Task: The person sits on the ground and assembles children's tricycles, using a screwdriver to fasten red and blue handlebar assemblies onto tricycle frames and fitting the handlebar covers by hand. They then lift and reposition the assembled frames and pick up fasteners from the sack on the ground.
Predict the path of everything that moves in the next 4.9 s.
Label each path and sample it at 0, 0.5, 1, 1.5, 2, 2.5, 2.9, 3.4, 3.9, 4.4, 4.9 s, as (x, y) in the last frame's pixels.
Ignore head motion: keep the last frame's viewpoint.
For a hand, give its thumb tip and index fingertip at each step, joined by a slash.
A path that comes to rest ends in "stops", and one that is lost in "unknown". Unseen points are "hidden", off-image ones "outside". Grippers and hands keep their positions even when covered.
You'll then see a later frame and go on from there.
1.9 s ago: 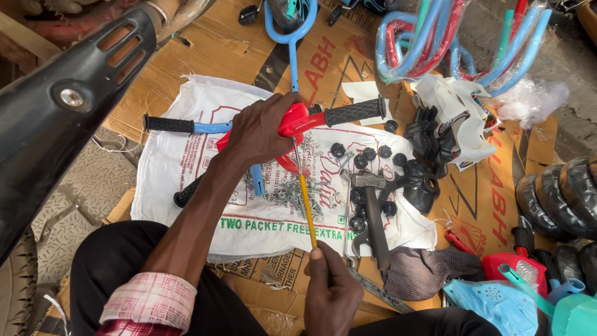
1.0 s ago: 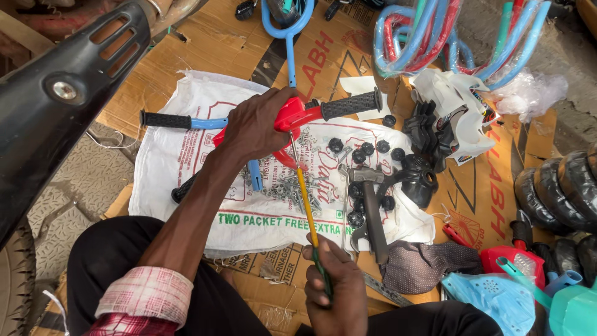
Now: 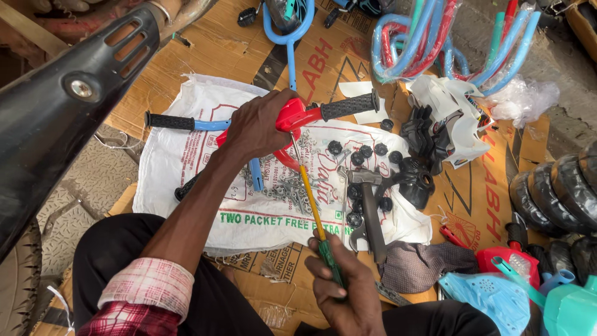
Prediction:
right hand: (331, 240)/(322, 235) (333, 242)/(318, 238) (323, 254)/(329, 242) (327, 252)/(335, 238) (328, 249)/(326, 236) (342, 236)/(324, 234) (323, 251)/(334, 237) (327, 246)/(335, 229) (344, 234)/(335, 223) (344, 230)/(329, 223) (329, 244)/(339, 230)

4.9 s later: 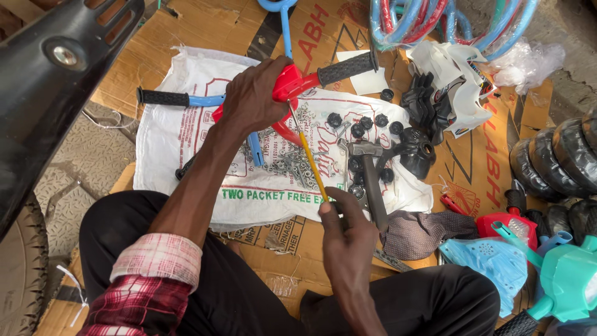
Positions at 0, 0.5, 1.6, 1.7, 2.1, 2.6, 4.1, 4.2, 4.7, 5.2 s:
red handlebar assembly with black grips: (285, 85) (285, 85) (284, 86) (282, 85) (284, 85) (283, 86) (272, 94) (273, 96) (266, 94) (265, 93)
yellow and green screwdriver: (315, 172) (320, 167) (315, 171) (316, 169) (316, 168) (325, 166) (323, 172) (318, 174) (295, 189) (279, 187)
left hand: (285, 103)/(287, 63) (287, 105)/(286, 67) (287, 104)/(279, 73) (284, 104)/(279, 73) (289, 99)/(279, 71) (287, 104)/(278, 69) (263, 136)/(255, 65) (255, 138)/(254, 84) (247, 139)/(252, 72) (245, 137)/(248, 74)
right hand: (330, 208)/(338, 195) (333, 206)/(338, 192) (331, 202)/(319, 196) (332, 203)/(320, 196) (328, 208)/(332, 195) (338, 203)/(340, 191) (343, 200)/(334, 194) (340, 205)/(331, 198) (303, 221)/(307, 204) (288, 218)/(291, 204)

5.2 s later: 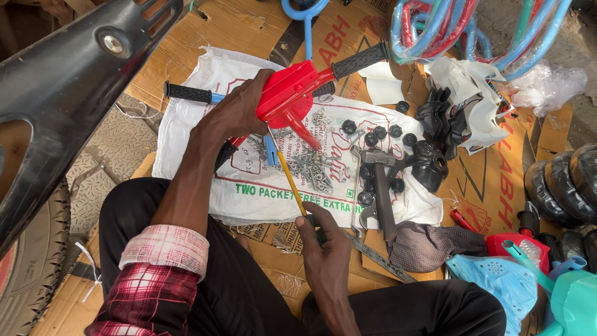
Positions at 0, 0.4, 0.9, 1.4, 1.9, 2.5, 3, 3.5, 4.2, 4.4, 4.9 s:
red handlebar assembly with black grips: (286, 97) (285, 95) (285, 94) (286, 94) (287, 94) (289, 95) (292, 98) (356, 118) (595, 178) (570, 204) (581, 209)
yellow and green screwdriver: (293, 187) (295, 182) (292, 182) (295, 187) (288, 181) (294, 182) (296, 189) (336, 230) stops
left hand: (264, 138)/(272, 78) (262, 135)/(265, 78) (260, 124)/(261, 92) (262, 122)/(261, 91) (267, 122)/(261, 90) (263, 124)/(263, 92) (273, 122)/(266, 93) (295, 128)/(330, 90) (339, 160)/(359, 145) (305, 163)/(312, 149) (286, 121)/(282, 110)
right hand: (300, 219)/(303, 205) (304, 219)/(308, 199) (312, 205)/(301, 198) (313, 210)/(309, 199) (298, 216)/(309, 202) (307, 215)/(315, 201) (316, 216)/(303, 210) (428, 235)/(479, 218) (589, 243)/outside (548, 245)/(556, 251) (507, 228)/(509, 223)

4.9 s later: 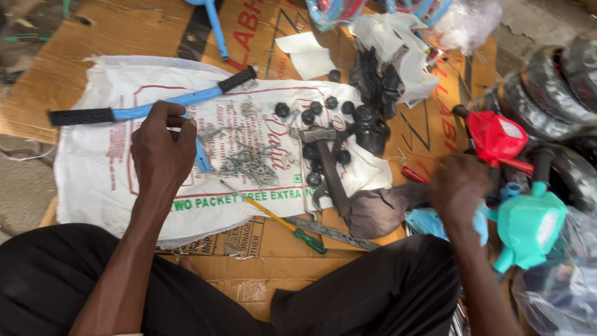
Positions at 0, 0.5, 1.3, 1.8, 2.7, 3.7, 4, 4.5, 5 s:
light blue plastic handlebar cover: (431, 222) (431, 222) (458, 222) (291, 172) (250, 167) (246, 164) (263, 168) (266, 162) (297, 128)
clear plastic wrapper: hidden hidden (438, 217) (315, 160) (266, 139) (253, 124) (261, 153) (259, 127) (237, 161)
left hand: (189, 121)/(181, 110) outside/(405, 331) (259, 143)/(256, 143) (271, 152)/(273, 145) (223, 120)/(233, 124) (201, 117)/(235, 122) (246, 124)/(242, 121) (250, 133)/(249, 135) (218, 145)/(224, 140)
right hand: (440, 171)/(441, 166) (350, 150)/(351, 148) (454, 231)/(497, 213) (320, 160)/(322, 155) (280, 121)/(281, 133) (288, 131)/(288, 131) (257, 177)/(285, 140) (279, 184)/(281, 143) (312, 145)/(312, 129)

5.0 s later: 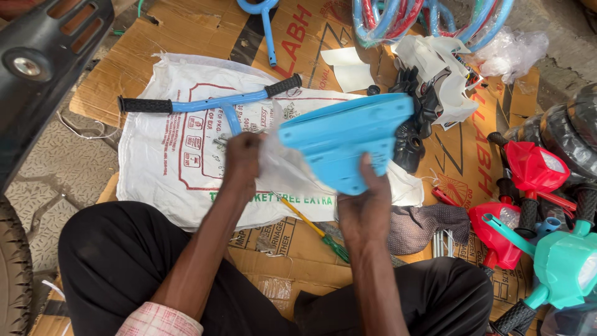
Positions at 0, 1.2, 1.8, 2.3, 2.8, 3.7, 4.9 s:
blue handlebar with black grips: (225, 101) (225, 101) (254, 87) (307, 46) (273, 94) (261, 105) (273, 110)
light blue plastic handlebar cover: (350, 138) (221, 98) (204, 89) (210, 102) (263, 114) (267, 115) (269, 112)
clear plastic wrapper: (280, 163) (415, 218) (444, 177) stops
left hand: (261, 146)/(267, 142) (207, 80)/(196, 75) (158, 66)/(180, 67) (153, 93)/(178, 90) (211, 102)/(245, 92) (256, 105)/(242, 96) (272, 110)/(260, 97)
right hand: (364, 156)/(362, 141) (434, 219)/(438, 201) (231, 134)/(236, 124) (312, 87)/(307, 97) (283, 162)/(298, 140) (250, 173)/(276, 136) (320, 165)/(325, 169)

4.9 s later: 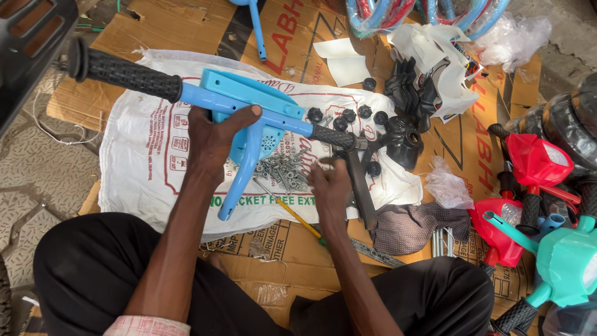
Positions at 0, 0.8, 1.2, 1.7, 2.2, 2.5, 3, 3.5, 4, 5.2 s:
blue handlebar with black grips: (254, 114) (276, 131) (270, 134) (268, 137) (271, 139) (290, 139) (358, 167) (366, 164) (358, 160) (360, 157)
light blue plastic handlebar cover: (254, 114) (276, 120) (284, 123) (285, 124) (285, 124) (298, 129) (355, 137) (372, 138) (359, 136) (373, 137)
left hand: (256, 112)/(244, 98) (284, 133)/(271, 111) (291, 148)/(270, 105) (295, 155)/(269, 105) (294, 155)/(273, 104) (309, 155)/(293, 108) (357, 178)/(339, 103) (363, 180)/(360, 112) (362, 173)/(360, 106) (369, 179)/(366, 108)
right hand: (313, 166)/(319, 170) (296, 158)/(298, 150) (283, 150)/(286, 142) (281, 148)/(287, 145) (283, 149)/(299, 121) (309, 151)/(296, 114) (357, 175)/(371, 157) (364, 177)/(387, 158) (357, 170)/(382, 147) (365, 172)/(393, 144)

